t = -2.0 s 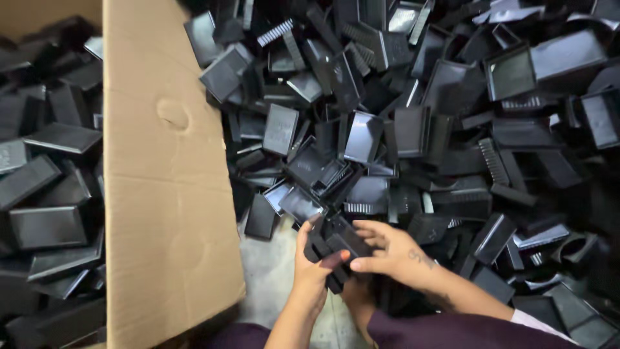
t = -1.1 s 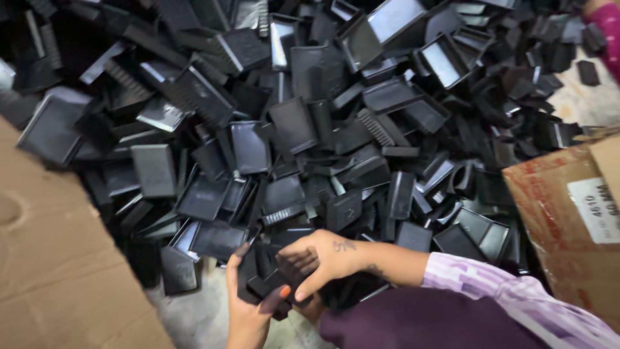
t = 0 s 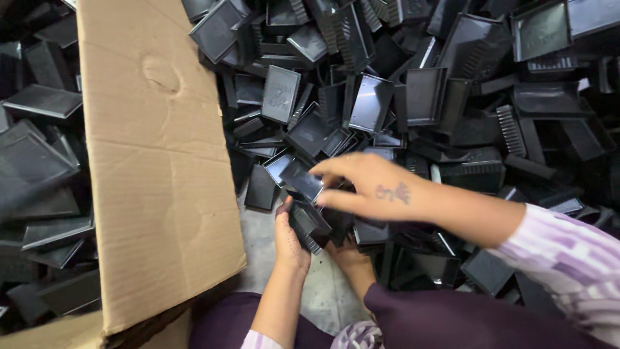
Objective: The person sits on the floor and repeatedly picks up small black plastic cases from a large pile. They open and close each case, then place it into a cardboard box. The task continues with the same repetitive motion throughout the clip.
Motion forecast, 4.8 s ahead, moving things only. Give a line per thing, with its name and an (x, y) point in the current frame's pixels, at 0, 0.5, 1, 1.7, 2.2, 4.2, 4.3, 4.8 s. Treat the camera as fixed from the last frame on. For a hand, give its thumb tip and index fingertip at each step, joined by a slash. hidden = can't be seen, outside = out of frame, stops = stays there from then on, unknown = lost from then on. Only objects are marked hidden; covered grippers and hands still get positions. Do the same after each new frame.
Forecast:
black ribbed plastic case: (310, 225) (323, 219) (330, 244) (330, 230) (334, 227) hidden (168, 267) (327, 281)
black plastic case lid: hidden (382, 78) (358, 227) (351, 210) (351, 202) hidden hidden hidden
glossy black plastic case lid: hidden hidden hidden hidden hidden (344, 200) (349, 196) (359, 229)
left hand: (286, 205)/(293, 196) (326, 208)/(317, 192) (336, 236)/(345, 199) (340, 227)/(331, 192) (341, 225)/(328, 190) unknown
right hand: (325, 202)/(314, 171) (367, 141)/(354, 115) (375, 203)/(360, 190) (359, 237)/(349, 197) (364, 228)/(352, 195) (354, 223)/(348, 183) (358, 220)/(355, 180) (364, 207)/(348, 198)

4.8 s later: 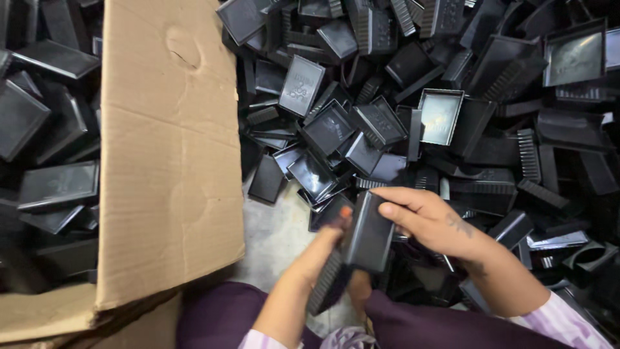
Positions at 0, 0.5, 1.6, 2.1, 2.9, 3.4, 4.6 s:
black ribbed plastic case: (329, 279) (340, 235) (370, 265) (286, 244) hidden hidden hidden
glossy black plastic case lid: (370, 231) (357, 237) (380, 265) (295, 233) hidden hidden hidden
left hand: (336, 207)/(369, 221) (325, 204)/(366, 214) (365, 238)/(389, 237) (317, 255)/(270, 222) (128, 99)/(36, 30) (138, 166)/(127, 136) (335, 229)/(305, 183)
right hand: (379, 209)/(362, 198) (363, 210)/(349, 194) (381, 237)/(368, 225) (412, 206)/(378, 189) (308, 231)/(335, 210) (310, 233)/(341, 214) (458, 128)/(444, 96)

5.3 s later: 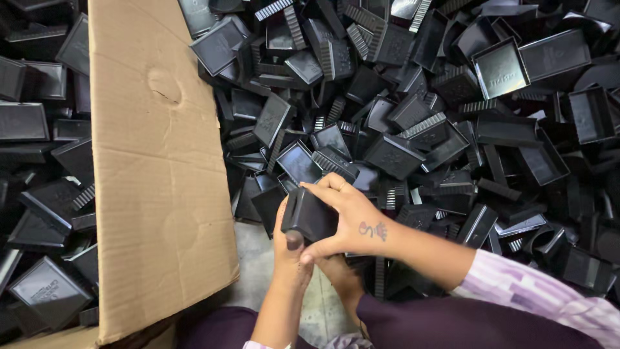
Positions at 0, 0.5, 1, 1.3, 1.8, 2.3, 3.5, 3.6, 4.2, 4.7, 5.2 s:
glossy black case half: (294, 215) (344, 263) hidden hidden hidden hidden hidden hidden hidden hidden hidden
black plastic case shell: (315, 215) (348, 259) hidden hidden hidden hidden hidden hidden hidden hidden hidden
black ribbed plastic case: hidden hidden hidden hidden (322, 221) (314, 255) (310, 230) (307, 246) hidden hidden hidden
black embossed plastic case: hidden hidden hidden hidden hidden hidden hidden hidden (387, 143) (333, 238) (355, 232)
left hand: (288, 239)/(299, 197) (366, 276)/(370, 245) unknown
right hand: (308, 260)/(303, 185) (321, 239)/(341, 231) (301, 132)/(287, 92) (303, 120)/(314, 93) (346, 263)/(338, 255) (342, 194)/(321, 203) (336, 277)/(317, 220) (335, 292)/(313, 245) (412, 161)/(381, 120) (386, 271)/(364, 239) (355, 224)/(343, 191)

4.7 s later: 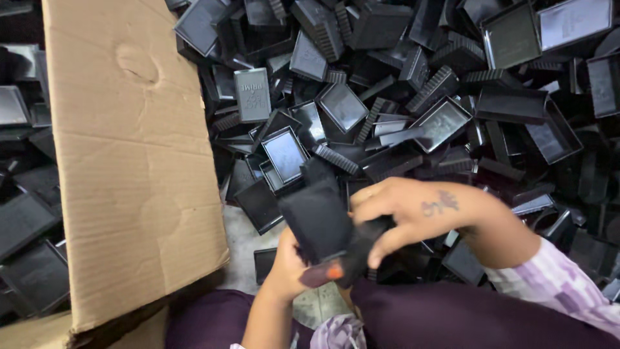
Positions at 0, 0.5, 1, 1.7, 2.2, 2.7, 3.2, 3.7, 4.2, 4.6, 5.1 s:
black embossed plastic case: (320, 223) (347, 216) (337, 198) (339, 195) (375, 243) hidden hidden hidden hidden hidden hidden
black plastic case shell: hidden hidden hidden hidden hidden (400, 127) (380, 155) (326, 193) (327, 203) (328, 198) hidden
black plastic case tray: (262, 205) (262, 205) (262, 205) (262, 205) (262, 205) (262, 205) (266, 199) (298, 200) (302, 206) (320, 208) hidden
left hand: (337, 259)/(333, 203) (305, 208)/(339, 202) (319, 210)/(331, 200) (348, 222)/(345, 199) (388, 255)/(382, 216) (107, 244)/outside (268, 201)/(249, 192) (306, 215)/(303, 180) (333, 235)/(318, 185) (326, 216)/(320, 190) (253, 217)/(210, 196)
right hand: (373, 257)/(352, 224) (342, 209)/(332, 173) (344, 200)/(342, 158) (354, 210)/(335, 178) (354, 203)/(374, 211) (392, 139)/(402, 120) (407, 143)/(366, 144) (335, 230)/(335, 164) (335, 245)/(319, 179) (341, 213)/(341, 190) (369, 167)/(372, 153)

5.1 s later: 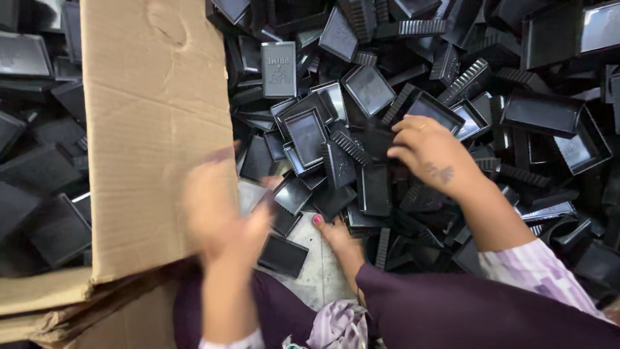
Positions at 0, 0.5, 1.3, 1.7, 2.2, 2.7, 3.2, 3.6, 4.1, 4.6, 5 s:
black plastic case lid: hidden (414, 136) (353, 191) (332, 207) hidden hidden hidden hidden hidden hidden hidden
black ribbed plastic case: hidden hidden (325, 204) (279, 176) (297, 174) (314, 175) (322, 176) (348, 172) (346, 248) (214, 157) (240, 119)
glossy black plastic case lid: hidden hidden hidden hidden (350, 178) (337, 174) (335, 182) (353, 163) hidden hidden hidden
black ribbed plastic case: hidden hidden hidden hidden hidden hidden hidden (332, 221) (271, 180) (274, 185) (281, 189)
left hand: (269, 193)/(229, 166) (299, 237)/(260, 188) (344, 190)/(333, 176) (262, 159)/(267, 150) (270, 159)/(278, 149) (311, 165)/(303, 145) (331, 178)/(314, 149) (340, 185)/(334, 172) (266, 160)/(260, 149) (264, 161)/(267, 154) (270, 167)/(268, 156)
right hand: (389, 156)/(393, 142) (428, 140)/(421, 111) (347, 185)/(351, 164) (341, 222)/(333, 205) (356, 187)/(346, 155) (331, 196)/(339, 151) (327, 209)/(340, 157) (366, 186)/(372, 159) (355, 251)/(350, 228) (365, 245)/(336, 206) (370, 208)/(375, 190)

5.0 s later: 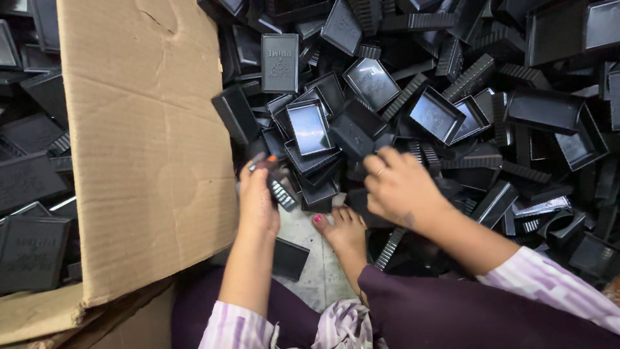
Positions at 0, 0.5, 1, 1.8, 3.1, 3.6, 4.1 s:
black ribbed plastic case: (278, 188) (319, 191) (351, 218) (353, 226) (397, 203) (331, 209) hidden
left hand: (266, 165)/(263, 153) (328, 192)/(310, 155) (326, 179)/(344, 168) (324, 181)/(363, 181) (249, 117)/(196, 93) (344, 228)/(306, 192) (220, 221)/(195, 165)
right hand: (371, 206)/(375, 187) (384, 184)/(376, 167) (364, 239)/(345, 172) (364, 258)/(344, 177) (420, 134)/(392, 170) (349, 181)/(336, 163) (298, 282)/(257, 261)

